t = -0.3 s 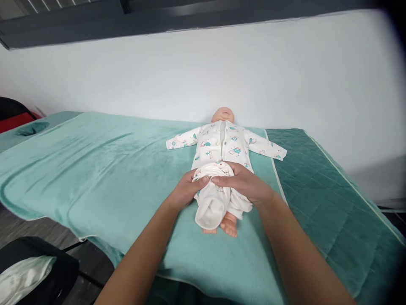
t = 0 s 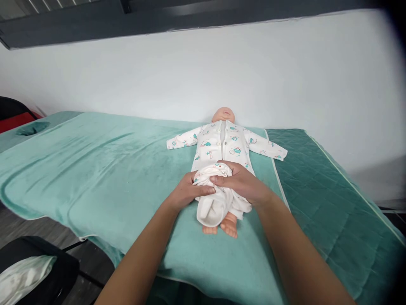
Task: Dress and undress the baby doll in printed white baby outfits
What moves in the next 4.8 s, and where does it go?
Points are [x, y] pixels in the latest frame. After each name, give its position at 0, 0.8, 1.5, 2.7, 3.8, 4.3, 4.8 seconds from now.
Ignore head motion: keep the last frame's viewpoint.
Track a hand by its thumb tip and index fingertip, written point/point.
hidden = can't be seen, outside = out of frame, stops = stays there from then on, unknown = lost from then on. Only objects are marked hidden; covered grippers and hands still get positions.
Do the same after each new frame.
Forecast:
printed white baby pants: [216, 195] [229, 234] [217, 228] [210, 212] [212, 202] stops
left hand: [214, 189]/[213, 183] [219, 237]/[217, 245] [197, 225]/[200, 225] [195, 199]/[196, 194] [193, 190]/[196, 181] [197, 232]/[195, 217] [192, 218]/[196, 212]
right hand: [212, 181]/[206, 173] [219, 217]/[215, 201] [212, 218]/[214, 208] [212, 200]/[218, 198] [217, 191]/[214, 187] stops

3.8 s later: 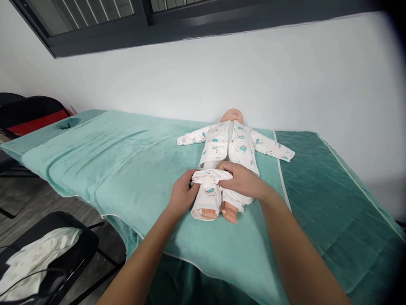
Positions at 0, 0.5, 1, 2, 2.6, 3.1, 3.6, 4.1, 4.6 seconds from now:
printed white baby pants: [214, 192] [216, 192] [215, 190] [222, 188] [222, 188] [222, 188] [222, 188] [222, 195] [219, 181]
left hand: [198, 180]/[202, 173] [200, 216]/[198, 203] [196, 205]/[200, 201] [187, 186]/[188, 180] [217, 149]/[215, 150] [177, 149]/[175, 152] [189, 156]/[191, 155] [211, 184]/[215, 182] [212, 147]/[208, 151]
right hand: [219, 181]/[217, 178] [218, 179]/[217, 177] [218, 179]/[218, 177] [238, 153]/[242, 152] [241, 151]/[241, 153] [282, 171]/[283, 166] [235, 168]/[238, 173] [233, 189]/[233, 187] [237, 169]/[237, 170]

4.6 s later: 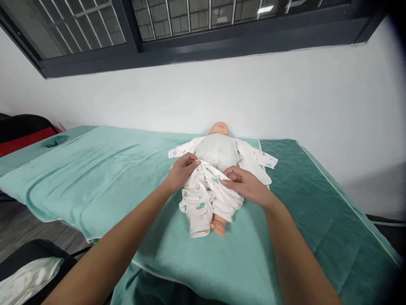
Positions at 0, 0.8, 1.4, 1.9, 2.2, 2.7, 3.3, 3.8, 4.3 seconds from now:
left hand: [200, 161]/[197, 164] [199, 156]/[198, 159] [197, 159]/[198, 158] [195, 160]/[194, 154] [195, 158]/[196, 155] [198, 163]/[199, 161] [200, 153]/[201, 155] [196, 155]/[198, 151] [200, 150]/[199, 151]
right hand: [224, 181]/[225, 182] [233, 165]/[234, 165] [234, 158]/[237, 160] [233, 167]/[235, 161] [233, 166]/[235, 163] [229, 169]/[233, 162] [231, 162]/[231, 162] [233, 160]/[232, 157] [233, 160]/[233, 156]

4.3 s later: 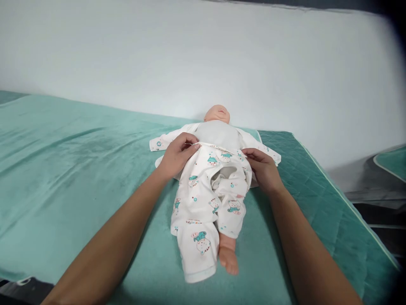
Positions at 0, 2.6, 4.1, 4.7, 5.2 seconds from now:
left hand: [201, 144]/[197, 146] [191, 152]/[188, 152] [197, 158]/[199, 154] [198, 158]/[203, 147] [197, 155]/[201, 147]
right hand: [242, 158]/[240, 153] [237, 164]/[241, 162] [236, 161]/[235, 157] [234, 160]/[233, 153] [234, 161]/[232, 155]

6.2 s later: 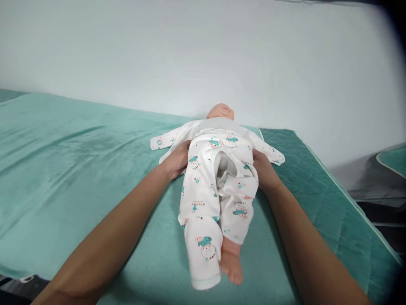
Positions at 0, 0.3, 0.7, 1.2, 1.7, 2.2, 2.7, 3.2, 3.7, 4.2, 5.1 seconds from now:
printed white baby pants: [217, 195] [216, 200] [214, 201] [216, 203] [215, 202] [216, 201] [217, 198] [216, 201] [217, 203] [215, 203] [218, 192]
left hand: [207, 150]/[208, 143] [207, 144]/[209, 143] [203, 141]/[205, 139] [203, 147]/[201, 141] [201, 147]/[200, 144] [201, 149]/[204, 146] [197, 150]/[198, 143] [200, 141]/[203, 139] [206, 141]/[205, 141] [207, 139]/[203, 142] [207, 128]/[204, 135]
right hand: [235, 158]/[232, 152] [238, 156]/[236, 150] [240, 154]/[235, 145] [239, 154]/[236, 145] [237, 154]/[234, 149] [235, 158]/[234, 152] [241, 152]/[240, 149] [247, 150]/[246, 149] [244, 145]/[244, 146] [244, 143]/[239, 147] [229, 126]/[235, 131]

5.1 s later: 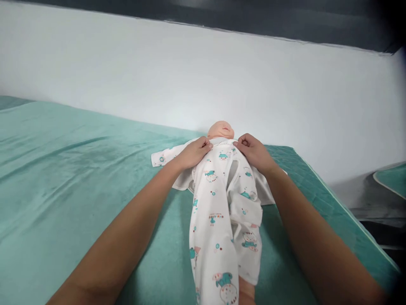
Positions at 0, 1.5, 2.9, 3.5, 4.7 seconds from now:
printed white baby pants: [224, 212] [222, 203] [244, 218] [235, 230] [223, 219]
baby doll: [223, 178] [225, 182] [247, 218] stops
left hand: [213, 144]/[209, 151] [201, 148]/[209, 146] [265, 302]/[264, 302] outside/[212, 290] [168, 243]/[184, 232]
right hand: [234, 143]/[240, 148] [253, 150]/[245, 145] outside outside [272, 220]/[263, 207]

